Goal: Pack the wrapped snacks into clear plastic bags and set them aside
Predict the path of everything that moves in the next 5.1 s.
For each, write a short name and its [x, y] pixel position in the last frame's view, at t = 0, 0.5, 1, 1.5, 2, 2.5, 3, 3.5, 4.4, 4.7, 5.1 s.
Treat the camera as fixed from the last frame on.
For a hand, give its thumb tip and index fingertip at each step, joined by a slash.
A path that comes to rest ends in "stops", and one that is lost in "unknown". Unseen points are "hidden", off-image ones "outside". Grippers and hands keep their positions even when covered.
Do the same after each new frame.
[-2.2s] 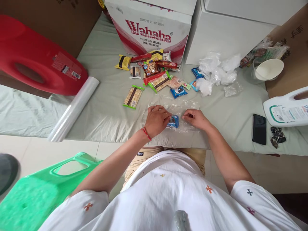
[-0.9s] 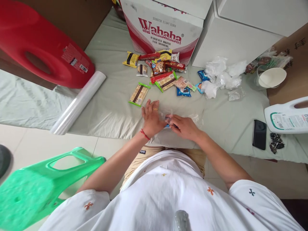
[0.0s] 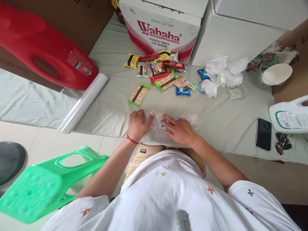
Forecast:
small blue snack packet: [170, 123] [171, 121] [175, 124] [177, 125] [179, 123] [178, 124] [172, 123] [176, 119] [179, 116] stops
clear plastic wrap sheet: [171, 121] [177, 125] [179, 126] [181, 125] [186, 129] [187, 126] [173, 123] [176, 119] [180, 116] stops
left hand: [151, 114]/[147, 115] [162, 118]/[158, 119] [172, 121]/[178, 119] [175, 123]/[181, 121] [177, 129]/[182, 124] [177, 128]/[182, 122] [169, 132]/[172, 132] [177, 133]/[183, 130] [175, 107]/[173, 112] [174, 107]/[172, 112] [177, 110]/[178, 109]
right hand: [166, 132]/[160, 122] [168, 135]/[162, 127] [175, 132]/[168, 125] [178, 127]/[172, 128] [191, 126]/[192, 126] [192, 123]/[194, 125] [172, 117]/[173, 120] [176, 115]/[177, 116] [168, 143]/[167, 132] [178, 128]/[174, 115] [184, 113]/[178, 109]

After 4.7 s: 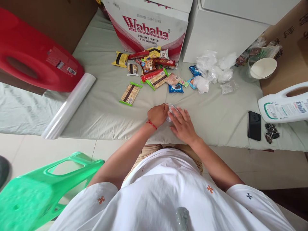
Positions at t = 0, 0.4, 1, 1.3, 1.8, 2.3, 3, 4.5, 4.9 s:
small blue snack packet: [171, 114] [173, 113] [181, 118] [193, 126] [279, 42] [248, 50] stops
clear plastic wrap sheet: [171, 114] [173, 113] [181, 118] [192, 126] [279, 42] [248, 50] stops
clear plastic wrap sheet: [201, 84] [201, 84] [201, 84] [201, 84] [201, 84] [201, 84] [208, 96] [165, 117] [191, 108]
left hand: [167, 105]/[166, 111] [170, 107]/[171, 106] [180, 118]/[180, 113] [172, 120]/[173, 114] [141, 123]/[143, 121] [140, 124]/[143, 123] [146, 123]/[149, 121] [158, 114]/[152, 116] [125, 77]/[122, 80]
right hand: [173, 125]/[168, 113] [177, 110]/[171, 106] [179, 123]/[180, 113] [195, 127]/[196, 119] [293, 34]/[289, 44] [222, 94]/[222, 96] [211, 98]/[214, 102] [177, 99]/[177, 91] [193, 107]/[193, 108]

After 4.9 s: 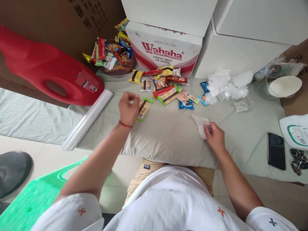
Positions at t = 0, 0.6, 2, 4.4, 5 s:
clear plastic wrap sheet: [202, 126] [208, 124] [196, 121] stops
pink translucent plastic plate: [117, 64] [121, 73] [161, 46] hidden [272, 76]
bunch of mostly blue and yellow snack packets: [109, 54] [115, 62] [168, 75] [163, 83] [163, 83]
left hand: [139, 96]/[136, 98] [133, 85]/[133, 84] [140, 64]/[149, 60] [199, 140]/[202, 134] [198, 140]/[201, 134]
right hand: [204, 126]/[204, 126] [210, 128]/[210, 129] [198, 123]/[199, 119] unknown

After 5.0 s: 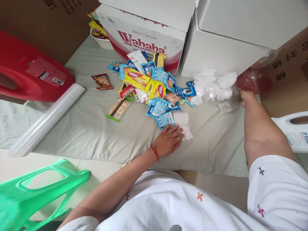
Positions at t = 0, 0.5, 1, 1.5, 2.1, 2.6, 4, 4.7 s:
pink translucent plastic plate: [254, 79] [249, 83] stops
white paper bowl: [102, 40] [102, 40] [102, 40] [96, 32] [89, 54] [105, 44] [266, 118] [258, 79]
bunch of yellow and red snack bars: [98, 26] [98, 26] [98, 26] [93, 18] [83, 43] [71, 7] [135, 72] [135, 72]
left hand: [181, 142]/[184, 136] [176, 144]/[183, 138] [106, 86]/[110, 86] [115, 51]/[106, 36] [105, 69]/[106, 69] [99, 67]/[81, 65] [174, 144]/[180, 138] [173, 144]/[178, 138]
right hand: [244, 81]/[243, 88] [211, 115]/[208, 113] [170, 139]/[167, 127] [172, 138]/[168, 128] [172, 136]/[168, 127] [172, 136]/[169, 129] [249, 135]/[249, 141] [262, 92]/[252, 92]

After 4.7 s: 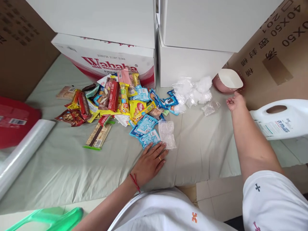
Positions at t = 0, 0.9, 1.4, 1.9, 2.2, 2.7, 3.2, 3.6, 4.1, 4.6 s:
clear plastic wrap sheet: [167, 134] [166, 149] [160, 156] [157, 165] [157, 166] [155, 167] [157, 166] [158, 168] [157, 169] [144, 175]
left hand: [164, 160]/[169, 152] [156, 165]/[161, 165] [148, 182]/[153, 180] unknown
right hand: [238, 90]/[230, 91] [170, 146]/[173, 143] [161, 160]/[165, 157] [163, 173]/[167, 168] [172, 159]/[175, 158] [148, 175]/[147, 175] [183, 158]/[184, 155] [188, 151]/[189, 150] [181, 164]/[180, 158] [173, 175]/[171, 173]

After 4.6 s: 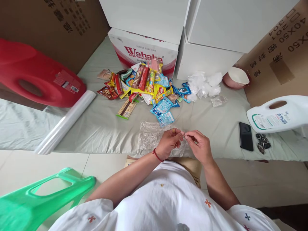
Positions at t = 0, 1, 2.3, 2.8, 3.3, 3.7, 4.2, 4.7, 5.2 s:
clear plastic wrap sheet: [161, 139] [165, 141] [166, 141] [178, 140] [175, 139] [180, 141] stops
light blue snack packet: [166, 118] [166, 118] [166, 118] [166, 118] [166, 118] [166, 118] [165, 118] [161, 109] [161, 112]
left hand: [186, 131]/[182, 136] [178, 133]/[181, 145] [141, 152]/[138, 145] [159, 130]/[159, 137] [151, 125]/[146, 122] [167, 138]/[171, 134] [169, 147]/[171, 134] [167, 150]/[169, 136] [166, 150]/[169, 137]
right hand: [186, 136]/[184, 137] [192, 141]/[190, 141] [185, 124]/[184, 128] [192, 127]/[193, 131] [190, 133]/[193, 125] [185, 121]/[186, 125] [171, 116]/[170, 112] [169, 112]/[166, 111] [169, 115]/[166, 108]

